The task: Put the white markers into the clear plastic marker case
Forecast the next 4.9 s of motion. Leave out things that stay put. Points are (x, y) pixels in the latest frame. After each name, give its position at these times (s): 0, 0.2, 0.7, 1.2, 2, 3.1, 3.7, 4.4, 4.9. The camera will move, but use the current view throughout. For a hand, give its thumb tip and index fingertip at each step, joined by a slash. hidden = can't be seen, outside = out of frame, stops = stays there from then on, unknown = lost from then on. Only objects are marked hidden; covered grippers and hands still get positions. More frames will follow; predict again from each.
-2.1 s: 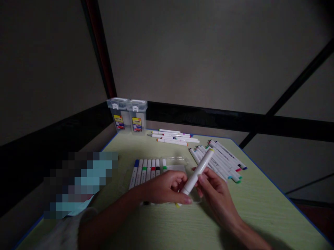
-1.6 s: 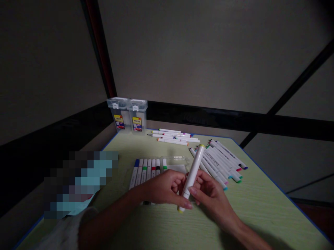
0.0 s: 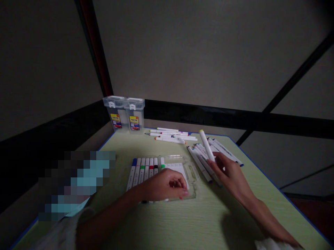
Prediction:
white marker with yellow ends: (210, 155) (214, 156) (218, 159) (218, 159) (222, 160) stops
left hand: (189, 196)/(186, 196) (188, 192)/(186, 192) (187, 191)/(186, 191) (187, 191)/(187, 190) (183, 183)/(183, 184) (167, 160)/(164, 147) (167, 149)/(162, 138) (168, 150)/(166, 141) (168, 151)/(165, 143)
right hand: (209, 161)/(208, 157) (217, 162)/(217, 160) (221, 164)/(222, 163) (222, 163)/(224, 163) (206, 169)/(205, 171) (189, 185)/(190, 191) (189, 183)/(191, 190) (187, 189)/(190, 196) (186, 190)/(189, 197)

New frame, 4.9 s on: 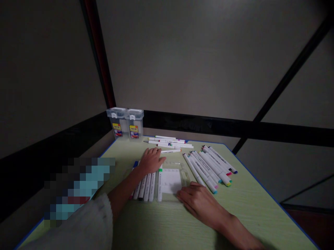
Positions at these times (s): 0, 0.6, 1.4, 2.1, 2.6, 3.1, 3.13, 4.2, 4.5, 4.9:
white marker with orange ends: (167, 151) (168, 159) (168, 159) (162, 158) (169, 175) (169, 177) (169, 177) (167, 181) stops
left hand: (165, 158)/(162, 151) (161, 158)/(161, 161) (162, 158)/(158, 161) (162, 160)/(163, 159) (175, 183)/(171, 165) (177, 187)/(173, 171) (177, 187)/(173, 171) (168, 172)/(162, 153) (167, 173)/(163, 157) (166, 175)/(165, 159)
right hand: (180, 196)/(183, 203) (180, 201)/(181, 207) (180, 201)/(181, 207) (179, 199)/(181, 206) (176, 205)/(173, 203) (174, 208)/(167, 199) (173, 208)/(167, 199) (169, 211)/(164, 203) (166, 210)/(163, 204) (165, 208)/(162, 205)

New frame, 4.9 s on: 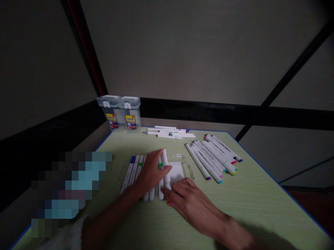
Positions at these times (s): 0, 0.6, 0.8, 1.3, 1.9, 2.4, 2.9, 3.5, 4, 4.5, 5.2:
white marker with orange ends: (167, 174) (167, 175) (167, 175) (167, 174) (166, 174) (167, 174) (166, 174) (166, 169) (165, 168) (164, 165) (165, 177)
left hand: (168, 167)/(165, 151) (168, 167)/(168, 152) (168, 167)/(168, 152) (167, 167)/(168, 153) (166, 167)/(168, 156) (167, 168)/(168, 153) (167, 167)/(166, 150) (169, 161)/(161, 138) (166, 160)/(159, 140) (166, 157)/(154, 141) (166, 168)/(164, 151)
right hand: (168, 201)/(164, 198) (169, 202)/(162, 188) (169, 203)/(162, 188) (169, 203)/(161, 189) (167, 202)/(161, 191) (168, 202)/(160, 190) (167, 203)/(160, 190) (172, 197)/(162, 188) (172, 199)/(163, 189) (176, 195)/(165, 184) (167, 207)/(163, 196)

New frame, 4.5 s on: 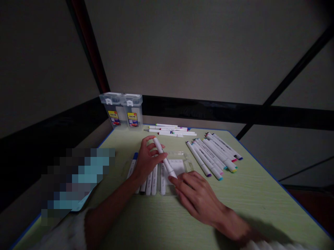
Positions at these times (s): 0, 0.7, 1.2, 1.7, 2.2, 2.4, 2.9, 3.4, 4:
white marker with orange ends: (166, 162) (167, 173) (168, 173) (168, 173) (173, 171) (175, 165) (198, 155) (203, 155) (205, 155)
left hand: (168, 154)/(156, 139) (167, 165)/(165, 148) (168, 164)/(167, 149) (169, 164)/(168, 149) (169, 160)/(167, 147) (166, 155)/(165, 147) (165, 156)/(165, 150) stops
right hand: (178, 190)/(167, 180) (169, 201)/(165, 191) (169, 200)/(163, 185) (169, 199)/(162, 184) (172, 194)/(167, 181) (177, 186)/(172, 174) (198, 167)/(193, 159) (215, 167)/(207, 156) (214, 167)/(212, 157)

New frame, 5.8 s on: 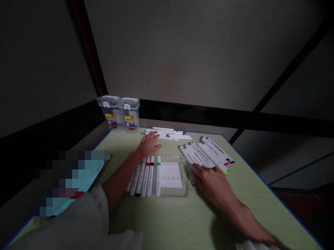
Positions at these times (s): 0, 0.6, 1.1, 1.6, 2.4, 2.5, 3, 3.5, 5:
slim white marker: (167, 138) (167, 140) (167, 144) (162, 139) (165, 162) (165, 163) (168, 167) (186, 170) (164, 170)
left hand: (161, 145)/(161, 136) (160, 147)/(162, 141) (158, 146)/(158, 146) (154, 134)/(154, 136) (159, 145)/(156, 149) (158, 147)/(155, 149) (162, 150)/(157, 152) (187, 185)/(176, 179) (164, 151)/(157, 156)
right hand: (199, 173)/(195, 171) (199, 174)/(195, 172) (198, 173)/(195, 173) (198, 174)/(194, 172) (189, 178)/(188, 183) (184, 183)/(183, 188) (181, 186)/(184, 193) (190, 168)/(195, 172) (175, 192)/(163, 185)

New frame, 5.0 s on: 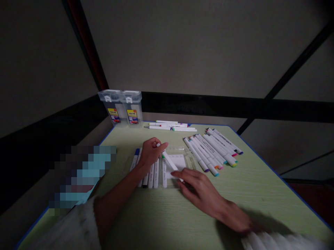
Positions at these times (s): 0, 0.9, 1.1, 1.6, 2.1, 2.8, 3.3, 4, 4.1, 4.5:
left hand: (169, 143)/(162, 148) (172, 148)/(169, 144) (171, 148)/(169, 143) (169, 153)/(169, 147) (169, 155)/(170, 147) (167, 157)/(167, 150) stops
right hand: (181, 183)/(169, 176) (177, 187)/(169, 176) (175, 188)/(168, 176) (173, 185)/(168, 186) (170, 191)/(166, 183) (172, 189)/(168, 183) (173, 189)/(171, 187) stops

